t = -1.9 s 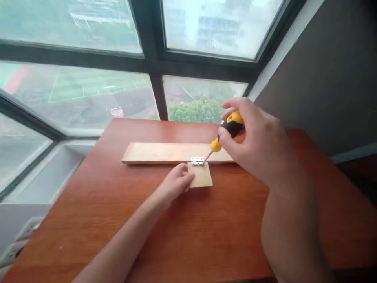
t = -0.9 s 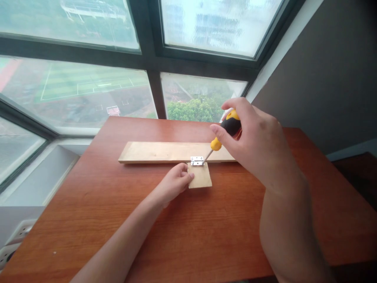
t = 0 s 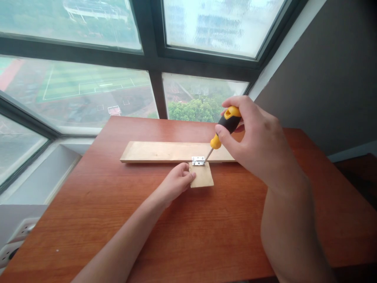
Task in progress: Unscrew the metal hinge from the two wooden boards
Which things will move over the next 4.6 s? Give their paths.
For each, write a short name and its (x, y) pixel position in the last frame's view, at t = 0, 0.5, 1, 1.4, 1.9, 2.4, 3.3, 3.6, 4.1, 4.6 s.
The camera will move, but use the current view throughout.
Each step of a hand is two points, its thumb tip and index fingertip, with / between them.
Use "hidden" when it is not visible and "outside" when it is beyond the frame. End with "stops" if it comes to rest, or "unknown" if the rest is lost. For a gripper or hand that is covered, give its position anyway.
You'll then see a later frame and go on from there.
yellow and black screwdriver: (224, 130) (224, 131) (228, 131) (228, 131) (227, 130) (229, 129) (232, 132) (231, 130) (232, 132) (234, 133)
right hand: (224, 128)/(221, 109) (221, 129)/(219, 111) (225, 124)/(224, 110) (223, 127)/(223, 110) (223, 124)/(223, 107) (225, 123)/(226, 108) (232, 124)/(226, 111) (227, 124)/(225, 113) (231, 122)/(225, 113) (223, 122)/(230, 111)

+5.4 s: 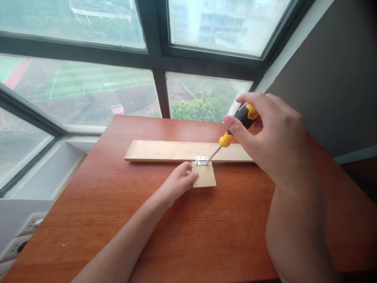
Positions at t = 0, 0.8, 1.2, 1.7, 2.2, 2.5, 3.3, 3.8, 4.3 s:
right hand: (232, 121)/(233, 104) (235, 125)/(232, 108) (238, 128)/(232, 107) (232, 125)/(236, 109) (229, 126)/(237, 112) (238, 136)/(234, 111) (244, 133)/(234, 111) (241, 128)/(236, 105) (240, 126)/(237, 103)

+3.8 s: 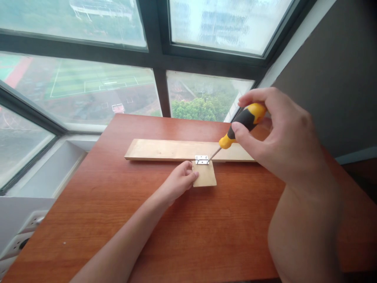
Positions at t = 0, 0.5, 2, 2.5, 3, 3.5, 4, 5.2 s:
yellow and black screwdriver: (238, 129) (241, 131) (251, 127) (236, 159) (218, 158) (215, 159) (215, 159) hidden
silver screw: (209, 161) (209, 161) (209, 162) (209, 162) (208, 162) (207, 161) (208, 161) (203, 201)
right hand: (242, 126)/(238, 104) (241, 125)/(238, 101) (261, 124)/(251, 85) (217, 145)/(213, 147) (211, 159)/(212, 163) (211, 159)/(207, 161) (213, 159)/(205, 161) (197, 159)/(203, 163)

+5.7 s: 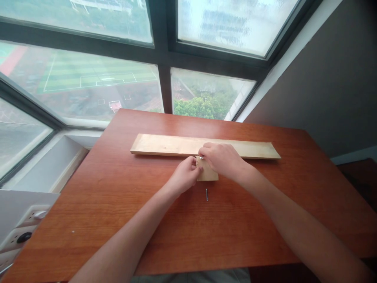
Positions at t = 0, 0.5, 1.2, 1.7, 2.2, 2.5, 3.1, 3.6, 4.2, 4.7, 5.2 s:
yellow and black screwdriver: hidden hidden (225, 152) (247, 117) (240, 122) (238, 123) (236, 124) (230, 125) (225, 123) (229, 122) (229, 121)
right hand: (206, 157)/(204, 159) (200, 154)/(206, 158) (216, 142)/(205, 134) (272, 86)/(255, 83) (257, 92)/(246, 91) (252, 92)/(241, 91) (248, 97)/(238, 92) (221, 116)/(228, 96) (227, 114)/(222, 102) (229, 115)/(229, 100) (231, 121)/(227, 101)

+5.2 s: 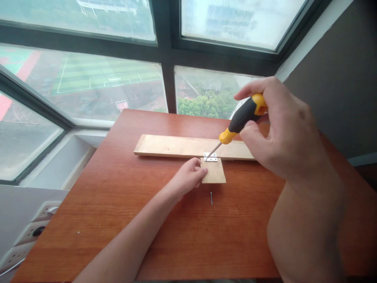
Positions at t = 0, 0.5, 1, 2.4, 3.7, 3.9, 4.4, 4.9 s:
yellow and black screwdriver: (237, 123) (241, 124) (241, 124) (251, 128) (209, 150) (208, 149) (214, 144) (219, 186)
silver screw: (207, 159) (207, 158) (207, 159) (206, 159) (206, 158) (206, 158) (206, 154) (209, 190)
right hand: (240, 123)/(235, 100) (239, 120)/(240, 98) (238, 119)/(239, 98) (233, 134)/(233, 106) (212, 153)/(209, 155) (208, 153)/(206, 155) (209, 148)/(207, 149) (213, 187)/(208, 187)

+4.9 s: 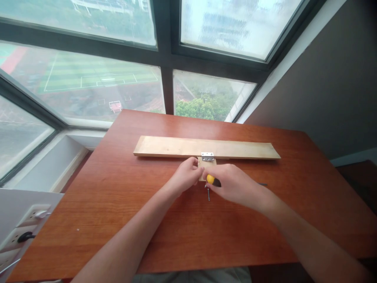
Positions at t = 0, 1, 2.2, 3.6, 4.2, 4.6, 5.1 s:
yellow and black screwdriver: (216, 182) (233, 198) (212, 203) (248, 123) (242, 124) (234, 126) (239, 130)
small square wooden board: (206, 167) (203, 172) (203, 173) (198, 180) stops
long wooden board: (206, 148) (206, 148) (206, 148) (206, 148) (206, 148) (206, 150) (206, 157)
silver screw: (206, 186) (202, 200) (198, 201) (212, 193) stops
left hand: (207, 169)/(202, 168) (195, 169)/(187, 173) (194, 170)/(186, 172) (191, 158)/(187, 163) (199, 157)/(198, 146) (201, 159)/(200, 143) (200, 170)/(200, 150)
right hand: (211, 183)/(206, 183) (225, 203)/(226, 199) (210, 203)/(208, 204) (245, 105)/(246, 110) (235, 112)/(239, 114) (226, 115)/(232, 117) (230, 118)/(237, 119)

